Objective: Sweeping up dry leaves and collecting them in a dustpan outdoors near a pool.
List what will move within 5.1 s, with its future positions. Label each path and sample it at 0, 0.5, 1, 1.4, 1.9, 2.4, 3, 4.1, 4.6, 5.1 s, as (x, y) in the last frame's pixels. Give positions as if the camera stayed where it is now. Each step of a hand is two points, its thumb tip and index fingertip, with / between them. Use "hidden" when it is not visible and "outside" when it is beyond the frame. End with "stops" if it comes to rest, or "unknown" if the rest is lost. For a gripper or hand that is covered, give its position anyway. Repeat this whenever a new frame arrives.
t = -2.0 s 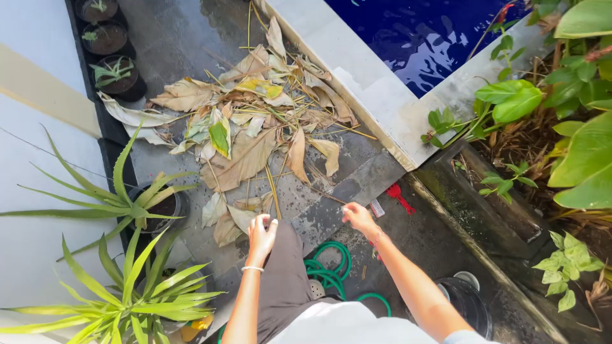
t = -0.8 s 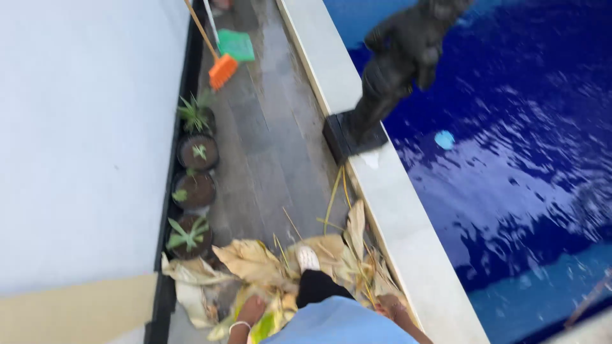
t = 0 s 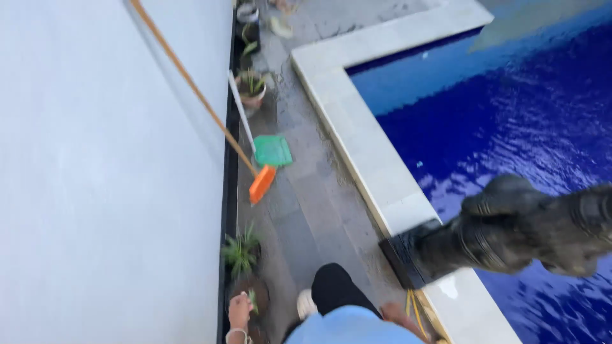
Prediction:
orange broom with wooden handle: (210, 110) (210, 110) (252, 72) (307, 142) (312, 116) (304, 129) (314, 46) outside outside outside
green dustpan with long white handle: (270, 150) (270, 150) (270, 150) (270, 150) (270, 144) (267, 142) (270, 83) (243, 54) (236, 19) (237, 10)
left hand: (242, 290)/(245, 294) (202, 99)/(180, 99) (232, 62)/(237, 61) (244, 90)/(219, 87) (243, 83)/(235, 84) (233, 68)/(235, 76) outside outside outside outside
right hand: (378, 315)/(382, 314) (326, 188)/(326, 190) (246, 74)/(245, 83) (333, 149)/(324, 158) (319, 131)/(311, 145) (301, 151)/(303, 154) (313, 69)/(313, 74) outside/(290, 1) outside outside

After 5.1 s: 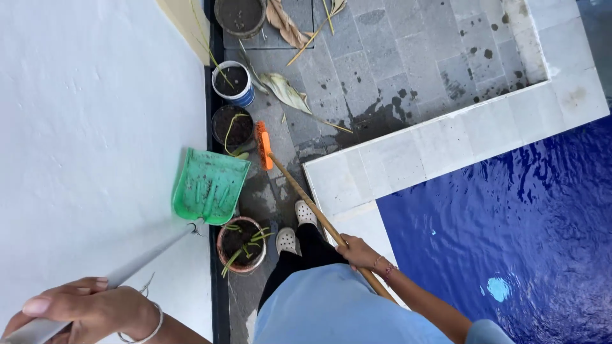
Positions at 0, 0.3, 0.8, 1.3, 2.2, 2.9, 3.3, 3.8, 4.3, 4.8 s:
orange broom with wooden handle: (316, 210) (309, 227) (347, 169) (362, 123) (395, 61) (319, 1) outside outside outside outside
green dustpan with long white handle: (208, 189) (216, 178) (223, 172) (245, 121) outside outside outside outside outside outside
bunch of dry leaves with stems: (289, 43) (289, 43) (289, 43) (289, 43) (289, 43) (289, 43) (289, 43) outside outside outside
left hand: (30, 298)/(45, 297) (32, 285)/(55, 280) (41, 275)/(65, 274) (98, 204)/(115, 215) outside outside outside outside outside outside
right hand: (336, 247)/(338, 246) (323, 249)/(323, 252) (352, 194)/(357, 187) (363, 135)/(365, 138) (384, 99)/(389, 99) (324, 24)/(323, 33) outside outside outside outside

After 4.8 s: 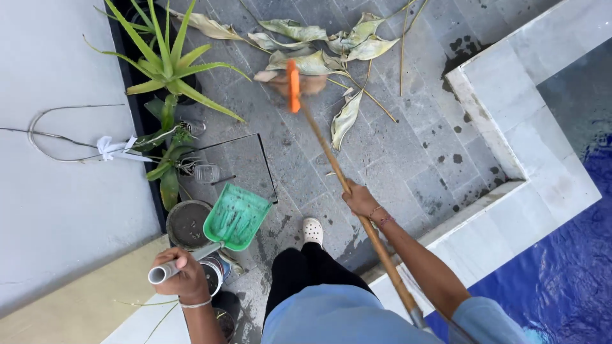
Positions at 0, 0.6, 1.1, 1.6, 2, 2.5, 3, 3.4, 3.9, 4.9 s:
orange broom with wooden handle: (339, 174) (306, 142) (260, 69) (359, 18) (392, 69) (351, 107) (379, 23) (360, 21) outside outside
green dustpan with long white handle: (235, 219) (215, 118) (204, 11) outside outside outside outside outside outside outside
bunch of dry leaves with stems: (311, 61) (319, 56) (319, 56) outside outside outside outside outside outside outside
left hand: (182, 256)/(176, 260) (139, 130)/(143, 144) (168, 25)/(167, 44) outside outside outside outside outside outside outside
right hand: (342, 196)/(344, 190) (309, 155)/(313, 162) (264, 83)/(265, 86) (358, 33)/(361, 32) (360, 125)/(357, 135) (328, 122)/(328, 129) (352, 48)/(362, 52) (335, 44)/(337, 51) outside outside

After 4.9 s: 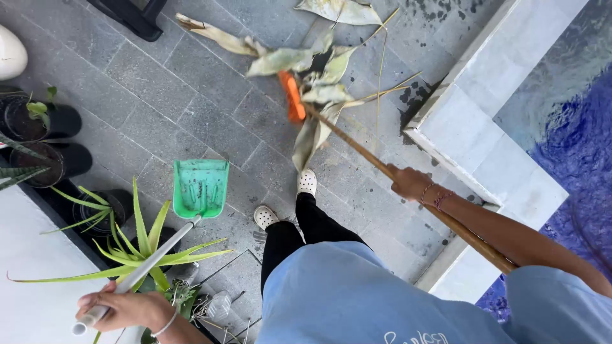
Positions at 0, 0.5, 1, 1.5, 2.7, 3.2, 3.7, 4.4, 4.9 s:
orange broom with wooden handle: (378, 164) (319, 123) (274, 94) (339, 54) (288, 26) (376, 122) (320, 176) (297, 78) (289, 68)
green dustpan with long white handle: (200, 190) (189, 142) (148, 50) outside (276, 3) outside (287, 3) (285, 11) (272, 19)
bunch of dry leaves with stems: (316, 76) (327, 38) (308, 3) outside outside outside outside outside outside
left hand: (81, 300)/(91, 299) (42, 209)/(67, 211) outside/(5, 69) outside outside outside outside (284, 7)/(277, 9) outside
right hand: (394, 186)/(387, 168) (337, 166)/(335, 137) (272, 111)/(274, 106) (330, 125)/(350, 109) (289, 105)/(297, 93) (312, 186)/(323, 191) (292, 186)/(296, 193) (256, 144)/(266, 144) (263, 138)/(272, 136)

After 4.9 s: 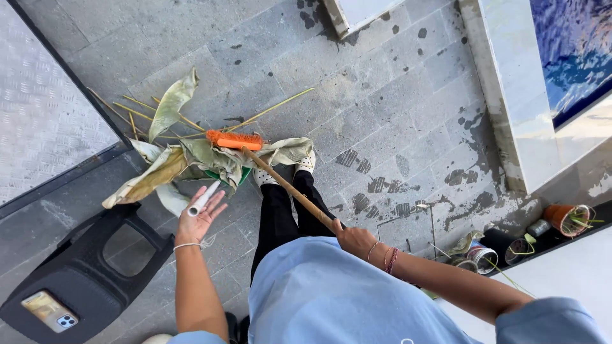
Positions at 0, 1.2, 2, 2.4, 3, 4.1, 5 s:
orange broom with wooden handle: (282, 182) (324, 116) outside outside outside hidden hidden
green dustpan with long white handle: (229, 176) (238, 77) outside outside outside hidden hidden
bunch of dry leaves with stems: (212, 158) (217, 48) outside outside hidden hidden hidden
left hand: (194, 193)/(200, 187) (262, 124)/(259, 134) outside outside outside unknown
right hand: (342, 236)/(340, 224) (397, 236)/(392, 203) (391, 34)/outside outside outside unknown

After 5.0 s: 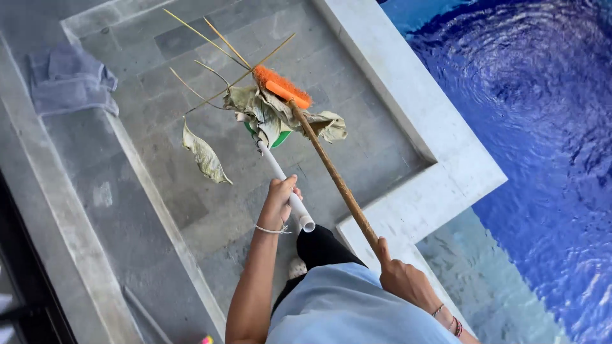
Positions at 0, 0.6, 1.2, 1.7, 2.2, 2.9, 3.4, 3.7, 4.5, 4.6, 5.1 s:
orange broom with wooden handle: (327, 162) outside outside outside outside outside outside outside outside outside outside
green dustpan with long white handle: (268, 136) outside outside outside outside outside outside outside outside outside outside
bunch of dry leaves with stems: (268, 111) outside outside outside outside outside outside outside outside outside outside
left hand: (295, 176)/(295, 184) outside outside outside outside outside outside outside outside outside outside
right hand: (390, 268)/(386, 237) (330, 32)/(331, 12) outside outside outside outside outside outside outside outside outside

